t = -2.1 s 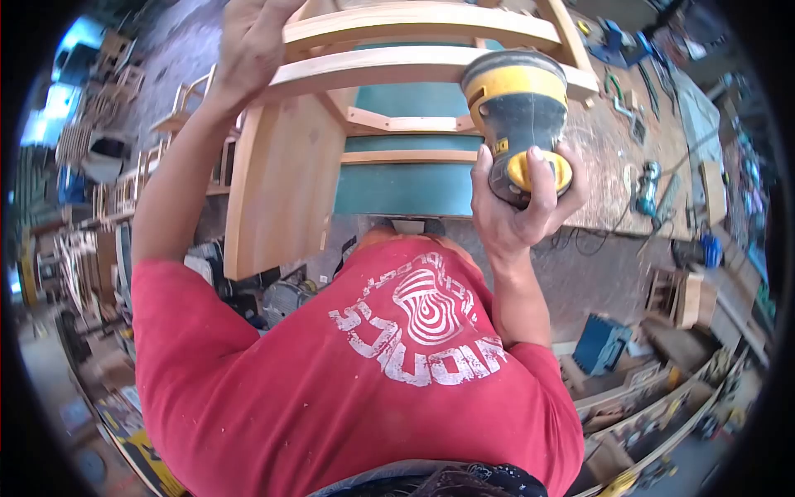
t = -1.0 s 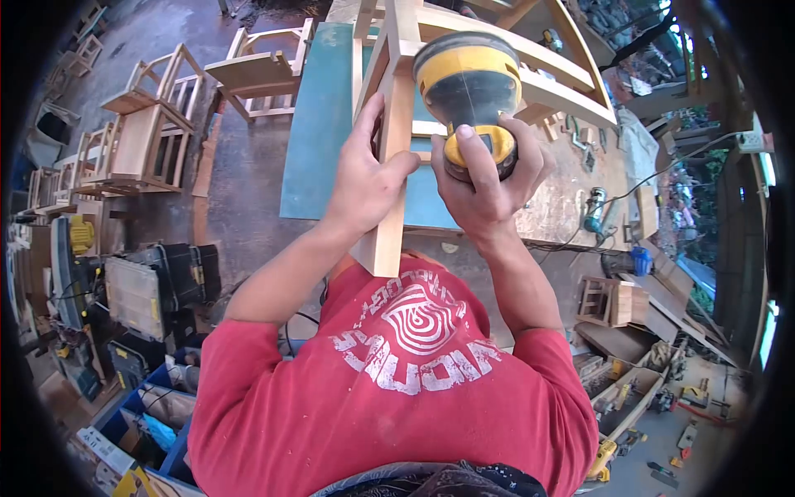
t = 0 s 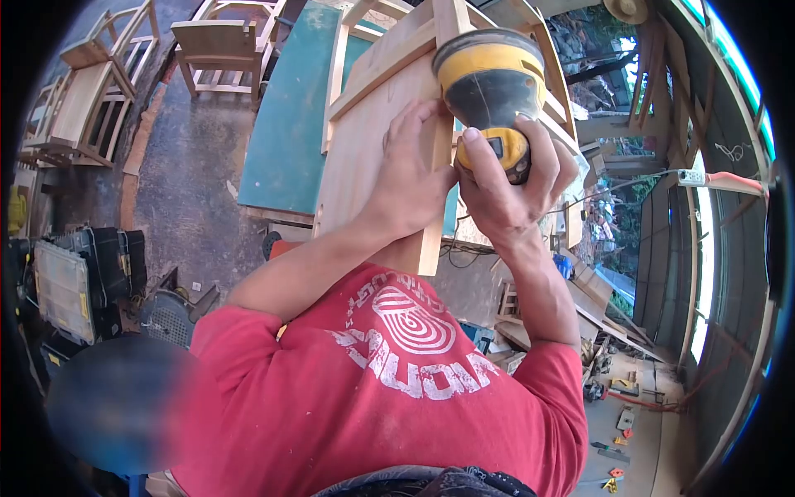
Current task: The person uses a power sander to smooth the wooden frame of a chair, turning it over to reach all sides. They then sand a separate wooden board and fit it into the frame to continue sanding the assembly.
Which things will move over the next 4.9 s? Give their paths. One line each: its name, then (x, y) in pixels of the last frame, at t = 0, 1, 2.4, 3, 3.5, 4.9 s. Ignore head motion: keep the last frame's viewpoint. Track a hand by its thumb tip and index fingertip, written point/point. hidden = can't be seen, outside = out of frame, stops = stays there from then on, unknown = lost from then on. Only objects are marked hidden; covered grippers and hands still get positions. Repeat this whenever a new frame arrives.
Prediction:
yellow and black orbital sander: (492, 99) (518, 113) (507, 115) (485, 106) (492, 110) (549, 133)
wooden chair frame: (410, 84) (419, 83) (416, 103) stops
left hand: (443, 168)/(434, 108) (459, 170)/(454, 124) (525, 171)/(530, 154) (486, 135)/(506, 132) (484, 134)/(498, 128) (567, 194)/(528, 152)
right hand: (482, 156)/(466, 139) (494, 155)/(500, 146) (492, 185)/(520, 143) (486, 188)/(502, 129) (496, 181)/(500, 129) (531, 187)/(569, 146)

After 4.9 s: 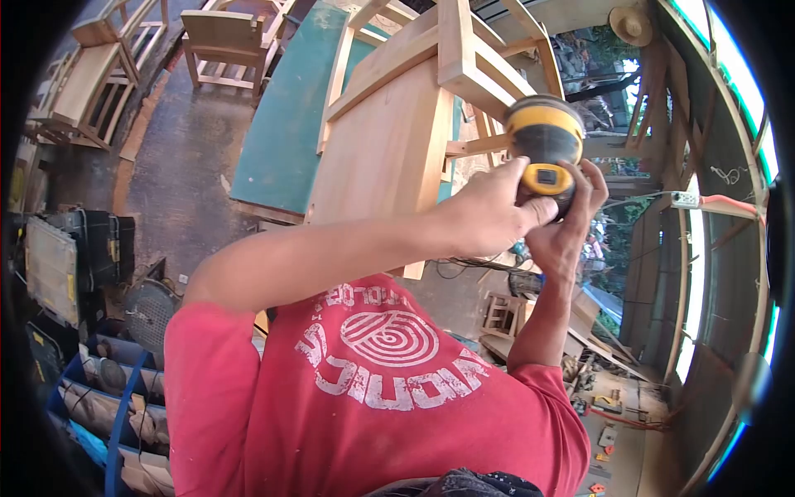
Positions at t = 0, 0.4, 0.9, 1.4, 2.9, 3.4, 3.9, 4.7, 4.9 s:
yellow and black orbital sander: (544, 147) (599, 234) (569, 270) (584, 245) (596, 164) (535, 126) (545, 175) (519, 68) (508, 48)
wooden chair frame: (420, 106) (449, 81) (445, 89) (349, 134) (339, 103) (402, 115) (441, 159) (442, 97) (443, 93)
left hand: (558, 208)/(521, 165) (527, 179)/(554, 144) (503, 157)/(516, 148) (437, 122)/(452, 119) (424, 92)/(372, 17) (426, 80)/(371, 25) (456, 87)/(397, 42) (461, 109)/(414, 46) (458, 116)/(408, 52)
right hand: (523, 200)/(564, 161) (591, 258)/(618, 247) (577, 301)/(580, 280) (592, 276)/(598, 244) (611, 172)/(621, 124) (561, 93)/(534, 99) (558, 136)/(532, 147) (542, 41)/(515, 51) (530, 20)/(504, 30)

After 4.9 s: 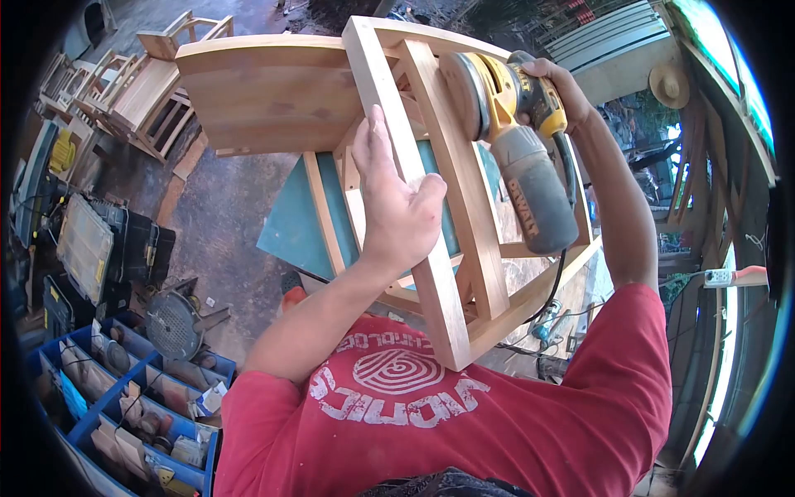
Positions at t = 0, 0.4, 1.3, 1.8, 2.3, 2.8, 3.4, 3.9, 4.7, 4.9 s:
yellow and black orbital sander: (507, 99) (501, 76) (540, 192) (508, 21) (455, 25) (447, 19) (451, 22) (446, 27) (456, 22) (437, 12)
left hand: (427, 174)/(374, 109) (431, 175)/(376, 106) (421, 176)/(366, 107) (421, 167)/(362, 102) (420, 165)/(360, 100) (424, 164)/(366, 102) (427, 164)/(365, 101) (437, 159)/(388, 103) (428, 148)/(424, 164) (429, 149)/(423, 163)
right hand: (525, 63)/(503, 79) (518, 41)/(496, 58) (572, 176)/(547, 133) (505, 78)/(491, 58) (464, 79)/(438, 65) (460, 71)/(428, 62) (461, 70)/(433, 61) (462, 65)/(419, 55) (470, 66)/(433, 60) (454, 66)/(414, 59)

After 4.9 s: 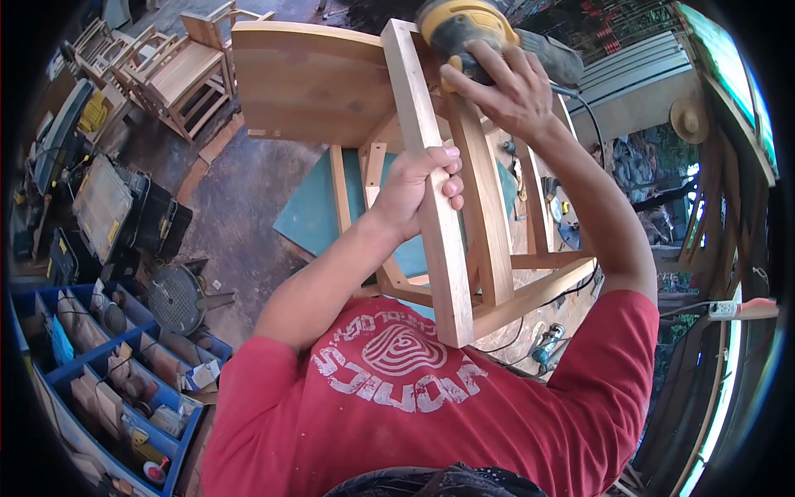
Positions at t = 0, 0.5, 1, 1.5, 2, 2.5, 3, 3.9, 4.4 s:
yellow and black orbital sander: (470, 35) (464, 31) (455, 12) (562, 64) (576, 78) (557, 73) (557, 49) (537, 96) (546, 92)
wooden chair frame: (476, 162) (479, 157) (475, 151) (479, 160) (492, 159) (489, 154) (491, 154) (489, 148) (486, 137)
left hand: (451, 147)/(445, 160) (457, 147)/(452, 156) (450, 155)/(448, 144) (435, 154)/(443, 141) (437, 151)/(454, 134) (438, 149)/(452, 132) (436, 150)/(455, 134) (453, 154)/(457, 135) (454, 152)/(463, 134)
right hand: (479, 83)/(446, 72) (474, 76)/(442, 61) (472, 39)/outside (567, 88)/(566, 50) (580, 98)/(589, 64) (565, 91)/(570, 57) (560, 56)/(559, 26) (545, 87)/(538, 51) (550, 75)/(535, 46)

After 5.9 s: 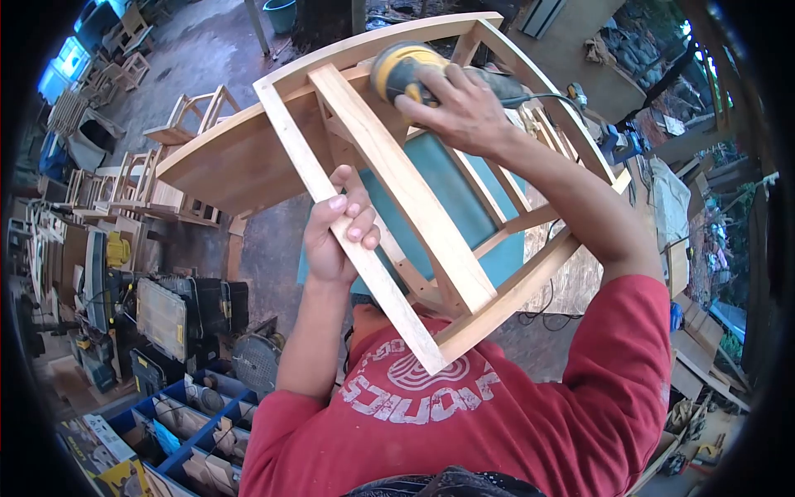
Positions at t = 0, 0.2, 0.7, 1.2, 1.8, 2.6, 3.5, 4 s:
yellow and black orbital sander: (412, 75) (425, 85) (392, 80) (382, 73) (481, 71) (483, 81) (545, 167) (523, 238)
wooden chair frame: (395, 171) (393, 172) (390, 175) (388, 172) (387, 175) (389, 166) (402, 254) (415, 240)
left hand: (335, 198)/(345, 164) (336, 198)/(346, 165) (334, 199)/(345, 166) (338, 200)/(347, 166) (337, 201)/(348, 167) (327, 192)/(345, 162) (294, 180)/(337, 172) (334, 166)/(368, 156)
right hand: (427, 112)/(403, 104) (441, 126)/(416, 121) (416, 110)/(381, 85) (410, 104)/(391, 64) (496, 46)/(489, 53) (490, 58)/(483, 47) (566, 116)/(527, 99) (529, 189)/(508, 187)

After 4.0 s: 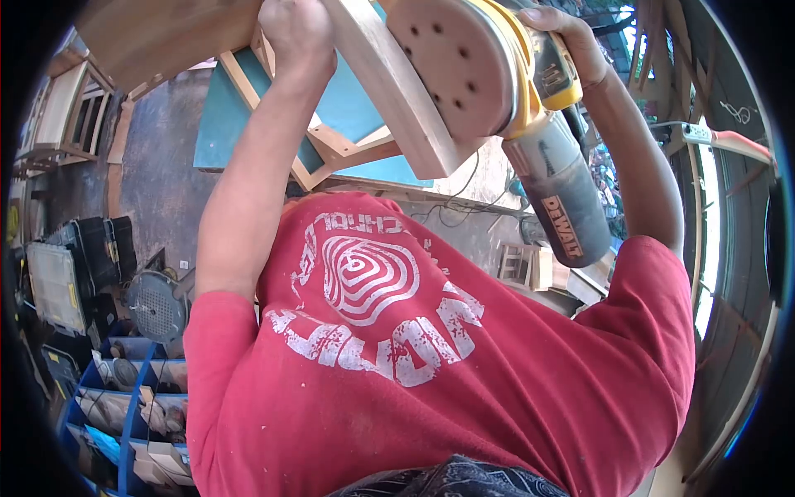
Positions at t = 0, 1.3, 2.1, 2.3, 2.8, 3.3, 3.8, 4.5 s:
yellow and black orbital sander: (503, 75) outside outside outside (648, 76) (586, 169) (618, 218) (583, 137)
wooden chair frame: (360, 68) outside outside outside outside (439, 28) (424, 63) (293, 62)
left hand: outside outside outside outside (438, 70)/(382, 32) (390, 67)/(341, 18) (359, 70)/(326, 38) outside
right hand: (527, 21)/(487, 24) outside unknown

